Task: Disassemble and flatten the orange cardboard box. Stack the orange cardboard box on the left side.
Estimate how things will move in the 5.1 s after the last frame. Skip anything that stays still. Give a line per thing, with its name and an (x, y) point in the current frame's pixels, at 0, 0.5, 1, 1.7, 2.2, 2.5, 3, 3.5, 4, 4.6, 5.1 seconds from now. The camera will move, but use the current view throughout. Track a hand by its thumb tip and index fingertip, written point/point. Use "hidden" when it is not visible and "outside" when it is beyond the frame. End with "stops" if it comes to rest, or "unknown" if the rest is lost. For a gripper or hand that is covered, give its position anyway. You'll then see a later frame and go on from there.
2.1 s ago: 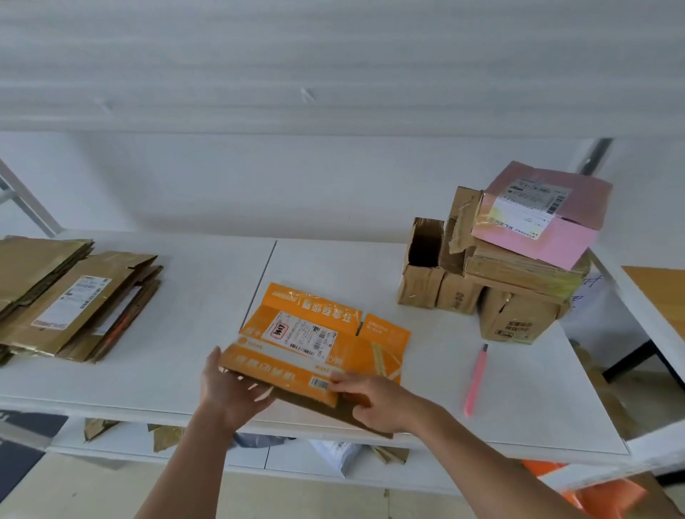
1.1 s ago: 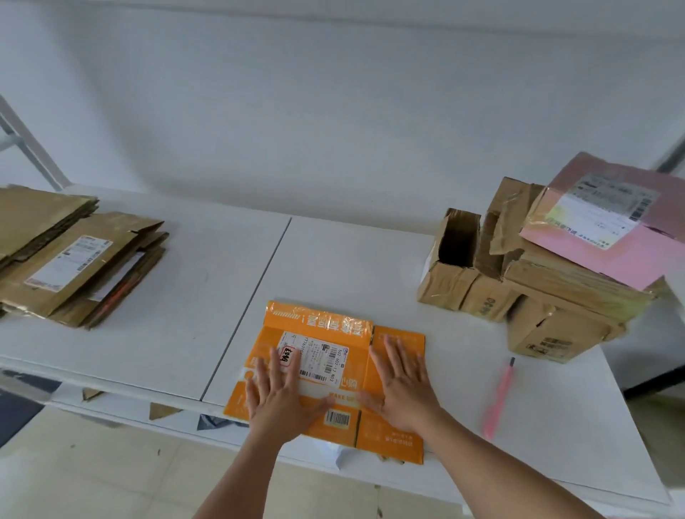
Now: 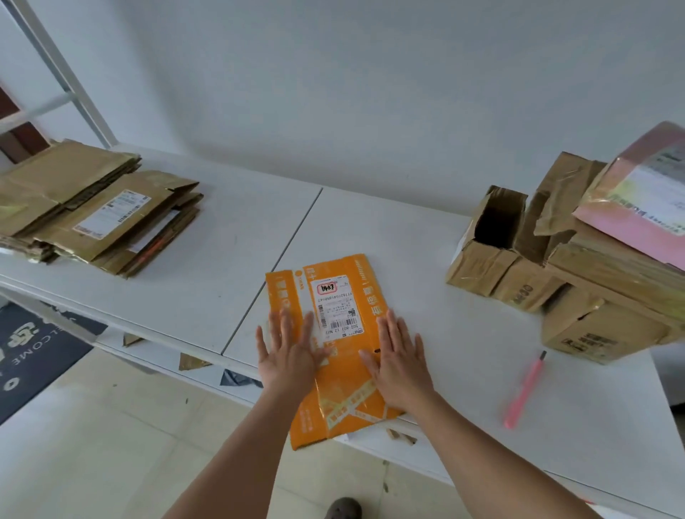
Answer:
orange cardboard box: (334, 348) (332, 366) (273, 337) (52, 230) outside outside outside outside (77, 127) stops
left hand: (327, 344)/(303, 307) (289, 359)/(272, 369) (222, 333)/(222, 339) (50, 290)/(59, 285) outside outside outside (17, 209)/(19, 185) (33, 171)/(43, 145) (290, 319)/(315, 278) (514, 256)/(522, 211)
right hand: (361, 348)/(384, 313) (362, 376)/(384, 344) (337, 335)/(338, 307) (171, 254)/(183, 227) (39, 195)/(73, 171) (27, 180)/(64, 161) (33, 198)/(62, 180) (44, 205)/(66, 185) (40, 184)/(69, 157) (326, 387)/(386, 368) (597, 344)/(683, 335)

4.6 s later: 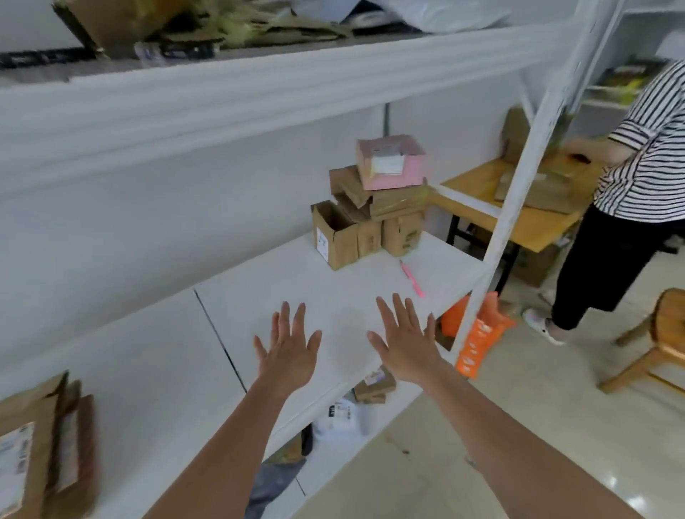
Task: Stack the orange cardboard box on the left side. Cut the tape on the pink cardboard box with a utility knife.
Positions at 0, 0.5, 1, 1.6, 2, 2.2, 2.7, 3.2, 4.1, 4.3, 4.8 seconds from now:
pink cardboard box: (391, 162) (391, 162) (397, 165) (318, 196) (322, 280) (333, 275) (331, 289) (336, 281) (350, 292) stops
pink utility knife: (412, 279) (412, 279) (412, 279) (412, 279) (412, 279) (412, 279) (418, 293) (387, 262) (350, 260) stops
left hand: (316, 328)/(301, 302) (369, 217)/(352, 199) (371, 166)/(367, 171) (276, 202)/(280, 202) (305, 285)/(311, 277) (320, 281)/(318, 276) (323, 281)/(293, 296) (326, 282)/(301, 265) (323, 278)/(303, 272) stops
right hand: (371, 326)/(381, 294) (420, 222)/(432, 201) (412, 166)/(415, 144) (339, 194)/(329, 180) (343, 273)/(337, 285) (341, 264)/(324, 263) (404, 275)/(397, 265) (389, 263)/(391, 262) (333, 259)/(332, 257) stops

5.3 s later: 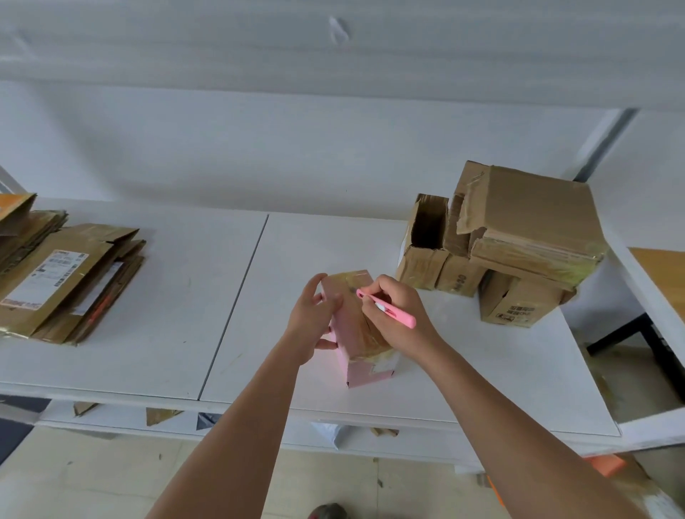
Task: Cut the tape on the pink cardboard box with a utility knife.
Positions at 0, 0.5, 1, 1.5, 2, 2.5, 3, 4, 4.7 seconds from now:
pink cardboard box: (359, 330) (357, 328) (360, 328) (360, 326) (366, 327) (366, 323) (373, 323) (371, 321) (368, 322)
pink utility knife: (386, 308) (416, 352) (471, 377) (437, 345) (461, 376) (525, 369) (492, 357) (474, 366) (495, 378)
left hand: (338, 294)/(326, 273) (338, 296)/(329, 276) (336, 293)/(327, 275) (345, 298)/(329, 288) (345, 297)/(332, 286) (341, 303)/(331, 266) (377, 320)/(357, 276) (375, 317)/(353, 274) (374, 301)/(345, 283)
right hand: (364, 299)/(364, 298) (379, 334)/(384, 339) (419, 349)/(421, 360) (398, 324)/(398, 326) (413, 352)/(421, 357) (474, 339)/(474, 345) (449, 327)/(448, 338) (436, 334)/(438, 349) (452, 345)/(451, 357)

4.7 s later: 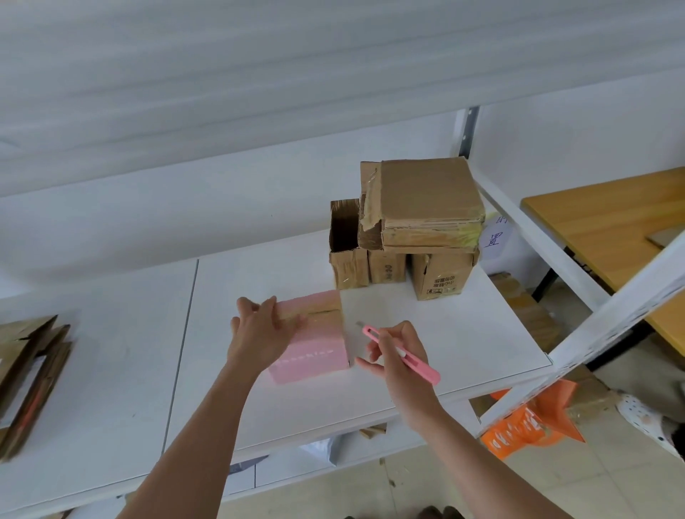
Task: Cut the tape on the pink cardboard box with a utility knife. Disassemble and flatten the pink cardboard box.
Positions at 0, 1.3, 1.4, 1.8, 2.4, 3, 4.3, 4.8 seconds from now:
pink cardboard box: (306, 336) (303, 334) (303, 334) (302, 333) (302, 335) (310, 346) (274, 348) (275, 349)
pink utility knife: (400, 354) (375, 337) (375, 338) (373, 336) (364, 358) (421, 359) (398, 340) (398, 340)
left hand: (304, 315)/(277, 306) (299, 318)/(297, 293) (302, 321)/(297, 293) (310, 331)/(295, 292) (311, 331)/(294, 292) (304, 330)/(302, 308) (268, 339)/(252, 330) (263, 337)/(247, 329)
right hand: (377, 334)/(379, 345) (356, 314)/(358, 325) (356, 314)/(358, 325) (356, 315)/(359, 327) (347, 335)/(351, 348) (417, 348)/(420, 343) (265, 328)/(284, 314) (252, 330)/(283, 306)

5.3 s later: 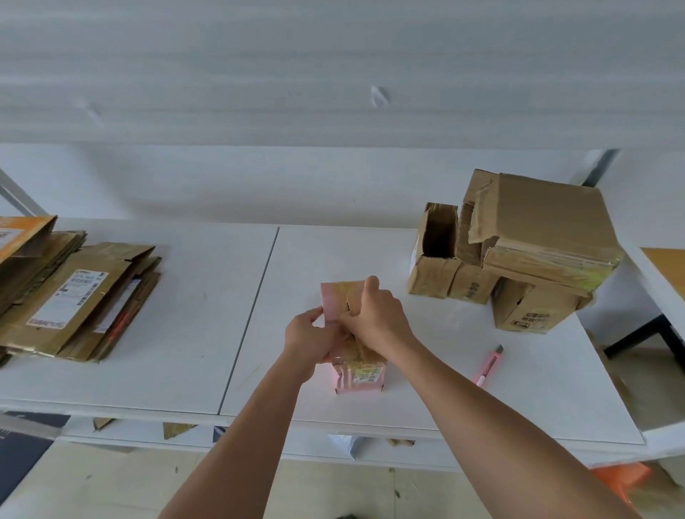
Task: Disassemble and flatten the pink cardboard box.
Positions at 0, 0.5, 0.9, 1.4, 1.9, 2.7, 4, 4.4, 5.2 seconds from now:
pink cardboard box: (352, 337) (356, 336) (354, 337) (357, 335) (362, 338) (360, 337) (360, 330) (360, 325) (332, 345)
left hand: (344, 325)/(326, 308) (347, 324)/(328, 308) (346, 327)/(326, 307) (347, 329)/(326, 308) (348, 335)/(329, 308) (357, 320)/(335, 310) (322, 291)/(329, 292) (332, 314)/(330, 287) (291, 364)/(295, 360)
right hand: (337, 313)/(364, 296) (350, 311)/(369, 295) (334, 320)/(370, 299) (355, 317)/(371, 304) (393, 324)/(397, 307) (362, 330)/(382, 292) (389, 294)/(380, 292) (396, 292)/(391, 275) (355, 352)/(352, 332)

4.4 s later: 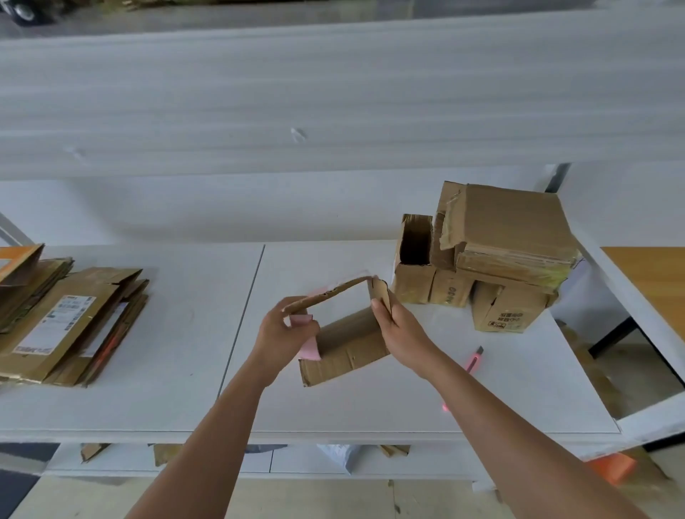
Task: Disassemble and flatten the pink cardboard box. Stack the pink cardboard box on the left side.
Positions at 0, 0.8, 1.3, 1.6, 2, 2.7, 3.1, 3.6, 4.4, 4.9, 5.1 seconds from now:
pink cardboard box: (340, 333) (318, 355) (317, 359) (317, 356) (287, 336) (285, 345) (271, 338) (287, 353) (166, 335) (39, 312) (55, 324)
left hand: (314, 323)/(310, 298) (278, 376)/(282, 372) (270, 356)/(275, 370) (273, 356)/(276, 364) (253, 357)/(255, 364) (282, 371)/(255, 353) (274, 369)/(258, 338) (273, 400)/(246, 358) (108, 373)/(100, 357) outside/(4, 333) (18, 350)/(41, 333)
right hand: (372, 299)/(368, 283) (340, 360)/(337, 342) (329, 366)/(329, 339) (324, 368)/(330, 338) (321, 351)/(322, 326) (310, 345)/(309, 325) (303, 346)/(304, 325) (290, 362)/(295, 334) (190, 336)/(198, 306) (64, 310)/(71, 295) (79, 322)/(90, 307)

